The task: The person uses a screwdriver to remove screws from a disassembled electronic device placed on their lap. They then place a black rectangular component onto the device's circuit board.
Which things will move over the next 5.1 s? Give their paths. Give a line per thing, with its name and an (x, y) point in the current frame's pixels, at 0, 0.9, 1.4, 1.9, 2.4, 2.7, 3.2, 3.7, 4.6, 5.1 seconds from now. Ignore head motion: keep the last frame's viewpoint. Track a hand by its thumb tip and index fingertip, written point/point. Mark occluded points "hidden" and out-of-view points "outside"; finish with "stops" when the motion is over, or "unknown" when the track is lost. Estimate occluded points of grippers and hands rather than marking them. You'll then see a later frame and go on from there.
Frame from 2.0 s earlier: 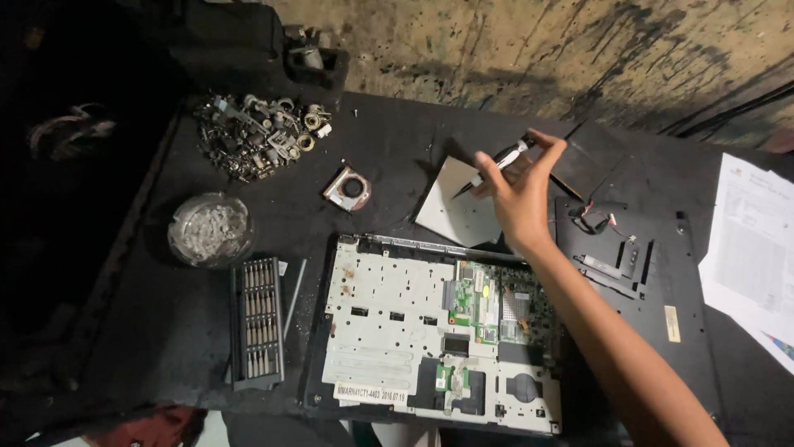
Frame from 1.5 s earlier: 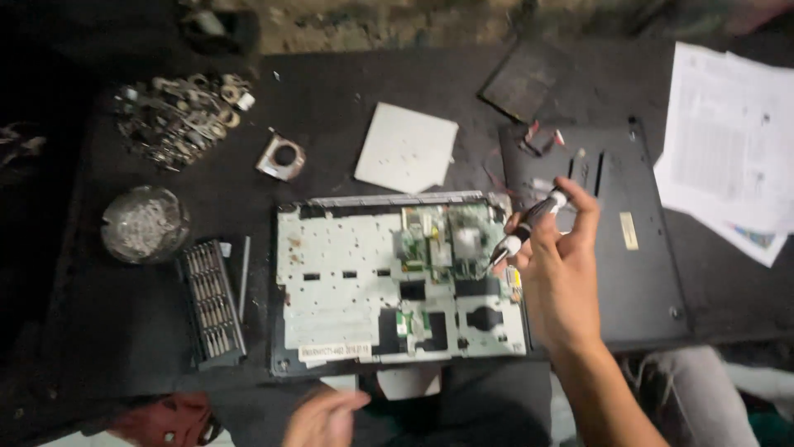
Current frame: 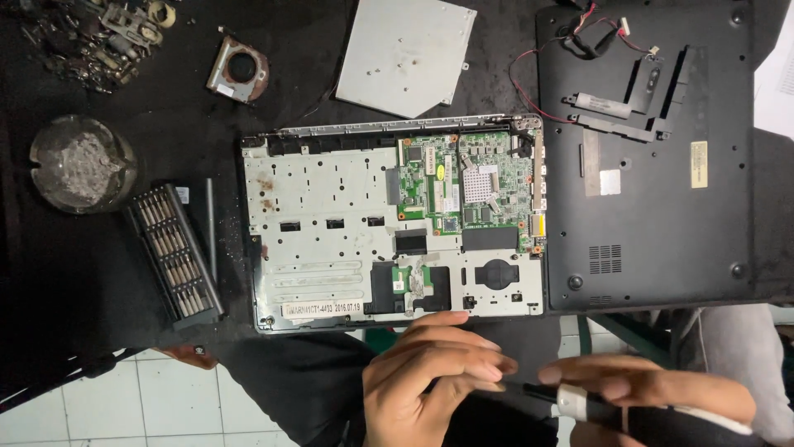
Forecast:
black and silver screwdriver: (586, 405) (633, 210) (574, 186) (558, 192) (536, 209) (528, 210) (522, 207) (529, 202) (548, 194) (533, 210)
left hand: (488, 356)/(491, 370) (474, 205)/(474, 172) (478, 185)/(482, 161) (479, 185)/(480, 159) (476, 184)/(475, 163) (473, 187)/(472, 165) (477, 190)/(460, 161) stops
right hand: (608, 394)/(562, 378) (590, 197)/(731, 191) (547, 185)/(626, 172) (526, 196)/(599, 176) (517, 213)/(565, 212) (507, 216)/(556, 205) (509, 214)/(555, 182) (509, 219)/(566, 173) (518, 208)/(604, 163) (516, 217)/(569, 177)

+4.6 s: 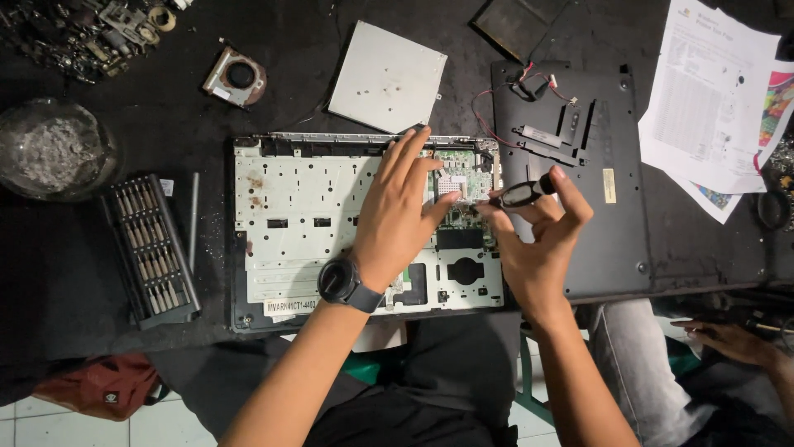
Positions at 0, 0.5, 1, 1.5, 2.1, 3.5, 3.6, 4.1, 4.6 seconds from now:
black and silver screwdriver: (515, 195) (504, 207) (504, 196) (508, 198) (500, 207) (503, 207) (503, 204) (512, 197) (498, 200)
right hand: (490, 210)/(557, 167) (488, 217)/(534, 177) (490, 215)/(543, 166) (485, 219)/(551, 171) (484, 215)/(533, 177) (483, 217)/(542, 184) (482, 216)/(535, 177) (489, 209)/(547, 170) (480, 217)/(536, 169)

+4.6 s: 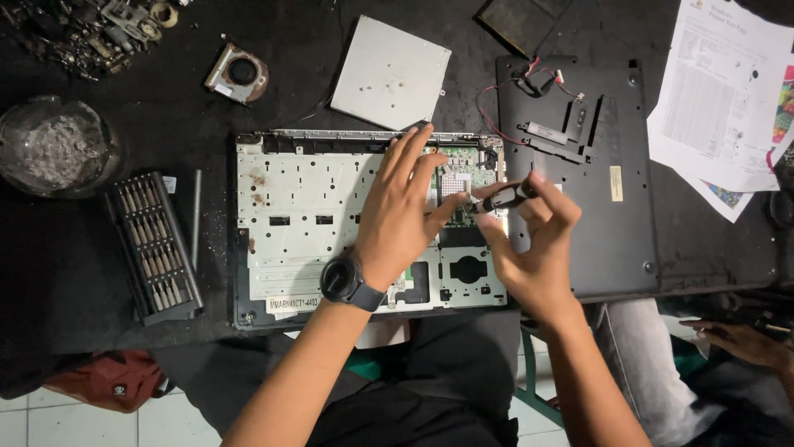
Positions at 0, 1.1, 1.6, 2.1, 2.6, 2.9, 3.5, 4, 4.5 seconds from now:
black and silver screwdriver: (501, 199) (505, 198) (511, 205) (505, 208) (508, 203) (501, 200) (499, 202) (461, 71) (377, 45)
left hand: (469, 197)/(445, 165) (464, 197)/(442, 168) (470, 196)/(443, 167) (464, 197)/(442, 165) (466, 198)/(442, 165) (468, 197)/(444, 166) (466, 196)/(443, 167) (463, 193)/(434, 160) (450, 197)/(429, 145)
right hand: (483, 216)/(540, 168) (480, 213)/(536, 164) (486, 211)/(549, 182) (485, 215)/(547, 183) (497, 218)/(554, 186) (501, 225)/(545, 189) (493, 222)/(536, 190) (430, 95)/(517, 28) (358, 66)/outside

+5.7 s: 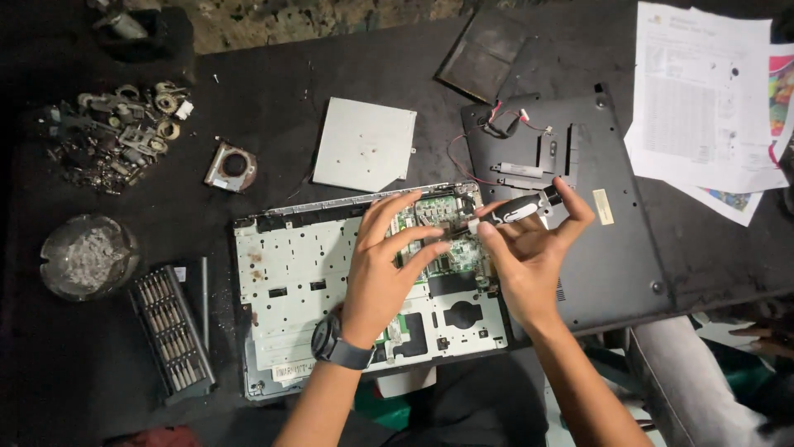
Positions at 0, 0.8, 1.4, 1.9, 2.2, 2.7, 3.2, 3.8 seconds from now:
black and silver screwdriver: (506, 211) (499, 220) (476, 227) (454, 196) (450, 197) (445, 201) (436, 198) (423, 197)
left hand: (448, 249)/(438, 235) (434, 247)/(433, 240) (430, 245)/(428, 238) (442, 248)/(411, 213) stops
right hand: (483, 229)/(556, 184) (476, 244)/(545, 205) (469, 248)/(519, 209) (450, 214)/(488, 170) (449, 215)/(486, 176) (439, 217)/(474, 175) (440, 212)/(461, 171) (425, 216)/(432, 164)

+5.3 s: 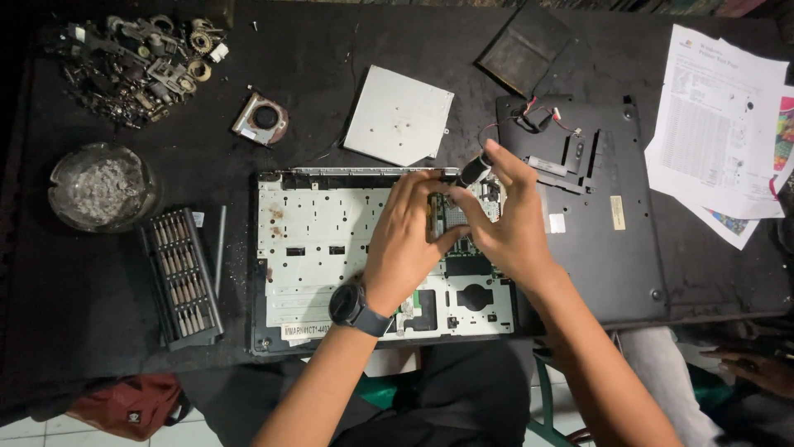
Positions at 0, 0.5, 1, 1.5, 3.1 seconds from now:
black and silver screwdriver: (471, 173) (470, 173) (472, 175) (470, 176) (517, 175)
right hand: (460, 192)/(497, 142) (458, 194)/(493, 144) (459, 195)/(495, 150) (463, 194)/(495, 151) (494, 194)/(552, 143)

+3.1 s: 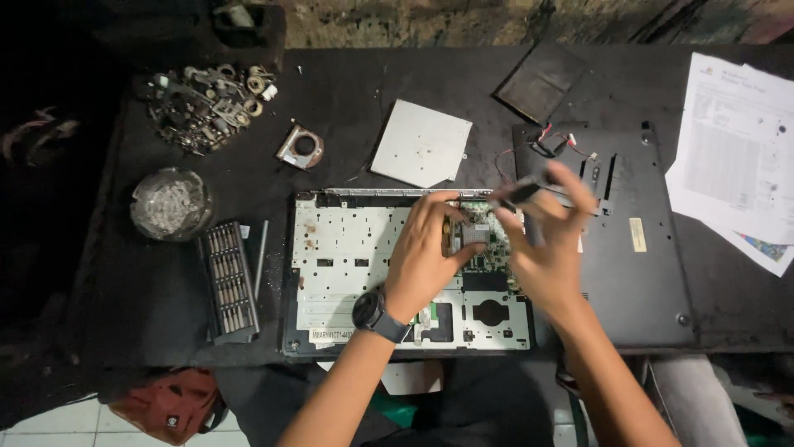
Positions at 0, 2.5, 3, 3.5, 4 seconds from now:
black and silver screwdriver: (521, 192) (613, 101) (584, 82) (633, 69) (386, 257)
black rectangular component: (540, 82) (540, 82) (541, 78) (559, 68) (340, 302)
right hand: (503, 210)/(548, 163) (591, 102)/(601, 116) (566, 87)/(576, 96) (593, 69)/(618, 80) (366, 281)/(364, 272)

